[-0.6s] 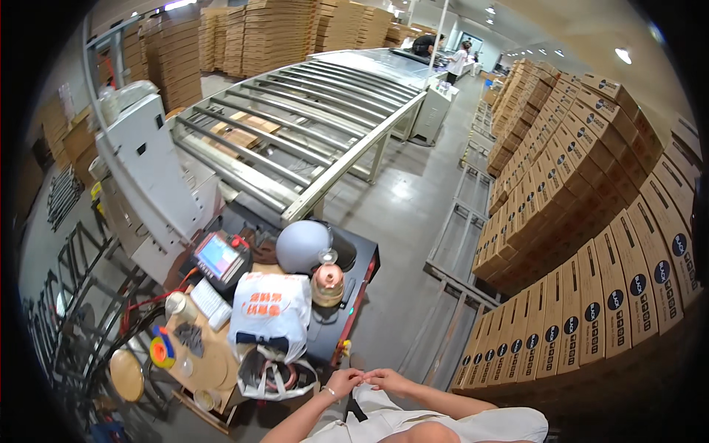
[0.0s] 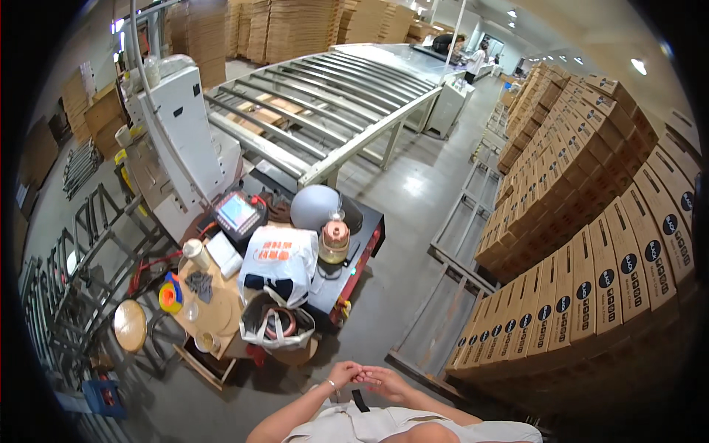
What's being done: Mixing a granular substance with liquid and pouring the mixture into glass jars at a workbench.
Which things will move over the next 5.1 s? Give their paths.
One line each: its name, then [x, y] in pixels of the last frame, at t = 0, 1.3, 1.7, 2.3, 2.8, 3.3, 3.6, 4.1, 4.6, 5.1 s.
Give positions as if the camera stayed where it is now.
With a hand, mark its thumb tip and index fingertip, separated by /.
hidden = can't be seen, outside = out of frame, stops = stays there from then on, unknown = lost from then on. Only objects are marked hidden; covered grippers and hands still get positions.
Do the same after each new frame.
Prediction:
clear plastic jar with greenish contents: [206, 341] [206, 341] [206, 341] [205, 336] [206, 336] [175, 350] [152, 360] [158, 371] [179, 388] [188, 396]
translucent round jar lid: [191, 311] [191, 311] [191, 311] [193, 305] [190, 305] [186, 345] [162, 358] [167, 370] [189, 389] [200, 396]
left hand: [359, 367]/[362, 370] [327, 428]/[316, 418] [261, 421]/[240, 405] [231, 352]/[205, 334] [228, 351]/[209, 332] [197, 369]/[183, 342] [180, 378]/[169, 352] [184, 388]/[172, 363] [200, 405]/[193, 380] [210, 414]/[203, 391]
right hand: [367, 373]/[360, 368] [385, 423]/[397, 416] [300, 389]/[307, 374] [202, 318]/[193, 294] [193, 316]/[199, 295] [188, 353]/[196, 336] [166, 370]/[167, 347] [171, 384]/[167, 360] [191, 403]/[192, 379] [203, 411]/[202, 388]

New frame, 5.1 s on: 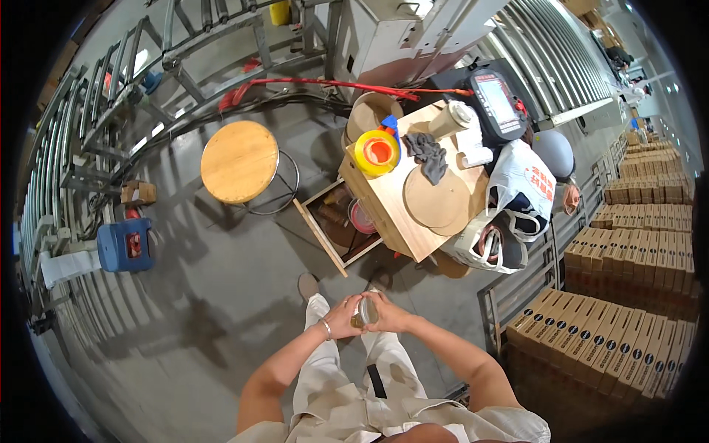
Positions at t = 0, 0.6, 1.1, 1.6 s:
clear plastic jar with greenish contents: [362, 313] [347, 246] hidden hidden
translucent round jar lid: [370, 310] [347, 244] hidden hidden
left hand: [365, 332]/[360, 296] [335, 287]/[322, 272] [329, 247]/[323, 241] [342, 235]/[339, 222]
right hand: [365, 330]/[365, 294] [351, 260]/[346, 236] [349, 256]/[344, 239] [389, 301]/[393, 287]

